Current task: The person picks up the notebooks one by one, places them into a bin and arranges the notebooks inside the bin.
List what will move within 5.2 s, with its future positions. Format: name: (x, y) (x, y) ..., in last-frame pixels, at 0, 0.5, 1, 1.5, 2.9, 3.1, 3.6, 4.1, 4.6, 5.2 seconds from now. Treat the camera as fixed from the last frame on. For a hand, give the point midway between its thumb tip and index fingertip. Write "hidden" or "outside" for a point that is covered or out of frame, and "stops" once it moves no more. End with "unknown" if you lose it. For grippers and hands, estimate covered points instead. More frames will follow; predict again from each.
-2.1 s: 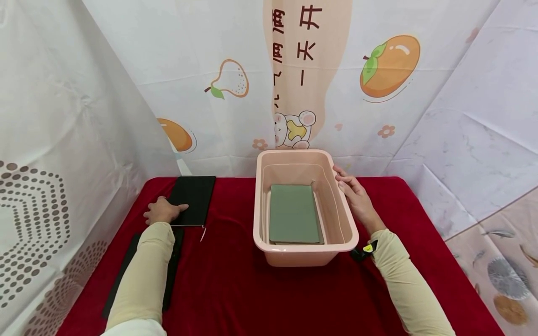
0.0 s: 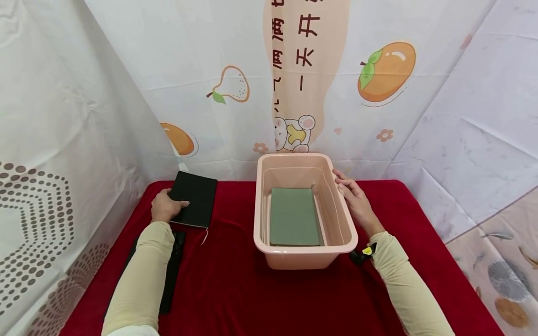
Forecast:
black notebook with ribbon bookmark: (192, 201) (193, 199) (194, 198) (194, 199) (192, 188) (193, 186) (195, 179) (201, 173) (207, 167) (214, 165)
left hand: (172, 196) (173, 194) (175, 191) (176, 191) (173, 182) (174, 179) (175, 173) (180, 165) (185, 161) (191, 158)

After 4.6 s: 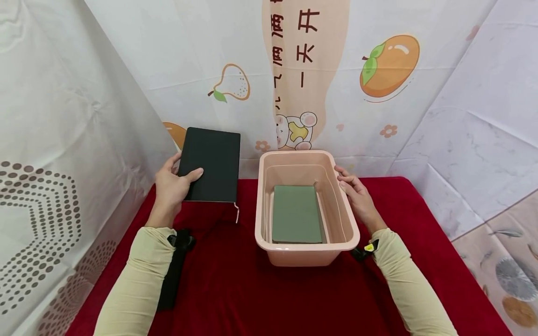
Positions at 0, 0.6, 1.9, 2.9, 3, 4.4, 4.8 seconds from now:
black notebook with ribbon bookmark: (209, 165) (216, 164) (233, 158) (251, 155) (252, 155) (272, 159) (279, 162)
left hand: (187, 159) (193, 157) (208, 148) (226, 141) (227, 141) (248, 141) (254, 143)

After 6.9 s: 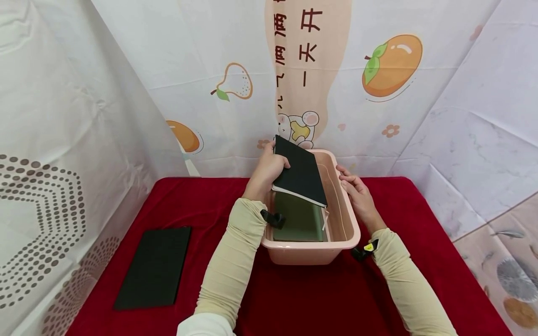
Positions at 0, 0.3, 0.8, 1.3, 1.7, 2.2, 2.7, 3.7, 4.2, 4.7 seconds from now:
black notebook with ribbon bookmark: (298, 172) (300, 170) (302, 172) (303, 174) (304, 174) (306, 179) (306, 184) (306, 195) (306, 199) (305, 202)
left hand: (278, 151) (279, 150) (281, 151) (283, 153) (284, 152) (286, 156) (287, 156) (294, 168) (296, 174) (294, 179)

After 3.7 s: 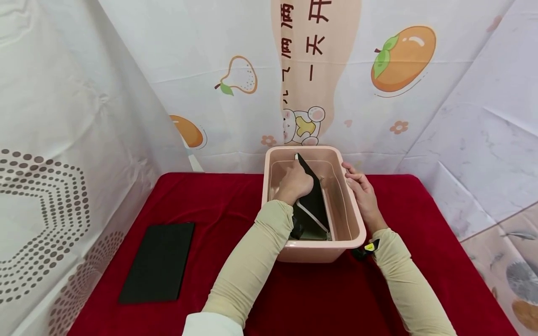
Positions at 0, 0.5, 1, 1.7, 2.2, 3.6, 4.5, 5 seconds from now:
black notebook with ribbon bookmark: (311, 193) (311, 196) (310, 199) (307, 202) (305, 205) (298, 212) stops
left hand: (299, 165) (301, 171) (298, 176) (294, 180) (293, 183) (315, 177) (323, 158) (328, 153)

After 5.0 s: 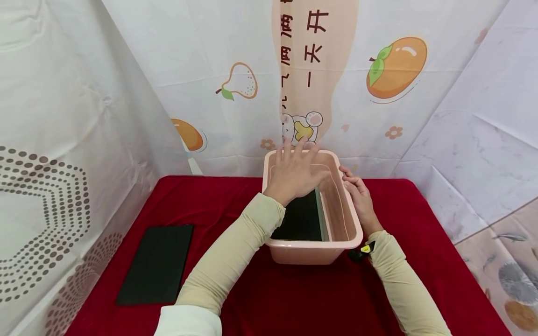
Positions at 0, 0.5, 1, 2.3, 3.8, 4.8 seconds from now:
left hand: (326, 156) (331, 162) (319, 159) (278, 157) (242, 173) (211, 181)

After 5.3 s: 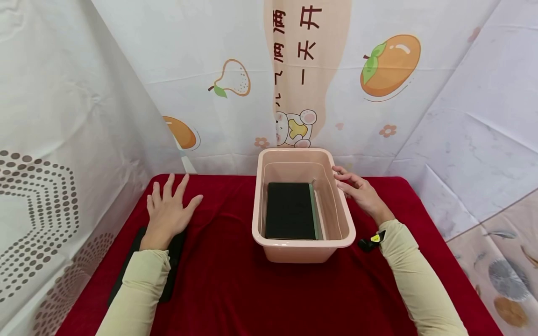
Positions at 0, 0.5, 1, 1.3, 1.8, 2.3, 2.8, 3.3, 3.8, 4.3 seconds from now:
left hand: (189, 186) (179, 191) (168, 196) (164, 202) (155, 210) (150, 220) (144, 234) (140, 248) stops

